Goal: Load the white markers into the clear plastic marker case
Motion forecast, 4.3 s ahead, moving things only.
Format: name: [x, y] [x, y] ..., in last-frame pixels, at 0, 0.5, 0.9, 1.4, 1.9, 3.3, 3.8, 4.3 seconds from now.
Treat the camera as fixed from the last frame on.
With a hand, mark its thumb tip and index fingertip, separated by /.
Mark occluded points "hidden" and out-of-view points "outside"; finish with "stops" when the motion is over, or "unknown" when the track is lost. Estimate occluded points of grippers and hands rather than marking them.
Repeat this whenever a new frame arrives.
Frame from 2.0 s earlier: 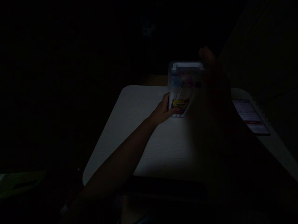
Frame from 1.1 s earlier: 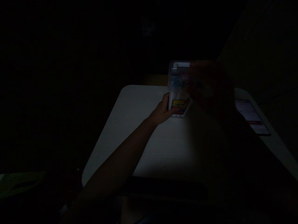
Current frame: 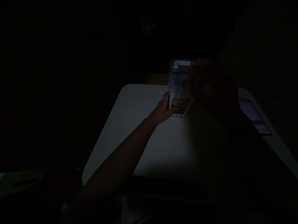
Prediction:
left hand: [178, 109]/[174, 93] [179, 109]/[175, 93] [180, 108]/[174, 94] [180, 108]/[174, 92] [179, 109]/[175, 94] [179, 108]/[174, 93] [180, 109]/[174, 94] [167, 102]/[169, 91]
right hand: [191, 87]/[184, 72] [183, 96]/[183, 69] [181, 99]/[184, 71] [181, 99]/[183, 71] [181, 100]/[184, 71] [189, 86]/[184, 72] unknown

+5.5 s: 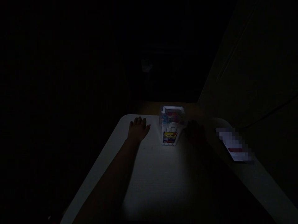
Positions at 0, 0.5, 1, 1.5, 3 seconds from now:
right hand: [186, 129]/[188, 123] [185, 129]/[189, 123] [188, 116]/[188, 105] [178, 126]/[171, 118] [177, 124]/[172, 122]

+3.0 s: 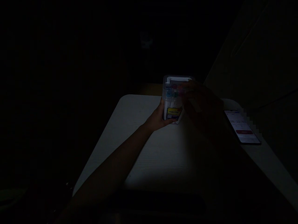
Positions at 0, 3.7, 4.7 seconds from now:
clear plastic marker case: [176, 100] [181, 103] [179, 105]
bunch of white markers: [175, 104] [181, 106] [179, 106]
left hand: [177, 122]/[169, 97] [178, 127]/[173, 99] [178, 129]/[173, 100]
right hand: [185, 100]/[179, 99] [197, 89]/[193, 80] [178, 101]/[172, 89]

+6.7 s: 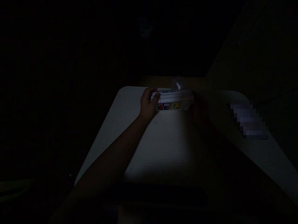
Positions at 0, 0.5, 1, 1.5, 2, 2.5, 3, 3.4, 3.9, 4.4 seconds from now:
left hand: [159, 93]/[158, 89] [153, 94]/[155, 92] stops
right hand: [192, 96]/[187, 91] [188, 99]/[185, 94] [183, 106]/[184, 98] [183, 104]/[181, 95] [186, 98]/[183, 96] [188, 100]/[184, 98] [189, 100]/[185, 99] [196, 97]/[193, 96] [193, 98]/[192, 98] [193, 103]/[191, 98]

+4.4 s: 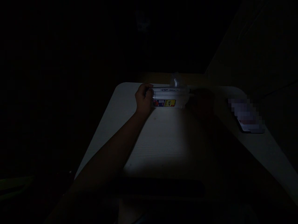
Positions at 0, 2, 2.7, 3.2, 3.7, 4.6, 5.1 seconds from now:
bunch of white markers: [173, 95] [205, 98] [216, 100] stops
right hand: [191, 99]/[190, 94] [207, 103]/[204, 98] [191, 101]/[188, 93] [193, 101]/[187, 98] [194, 102]/[190, 98] [193, 105]/[187, 99] [201, 105]/[197, 98]

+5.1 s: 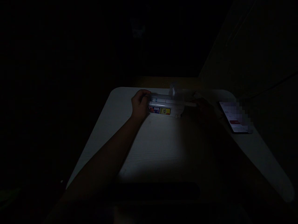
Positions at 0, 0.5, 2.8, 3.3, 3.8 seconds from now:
bunch of white markers: [207, 103] [207, 103] [195, 104] hidden hidden

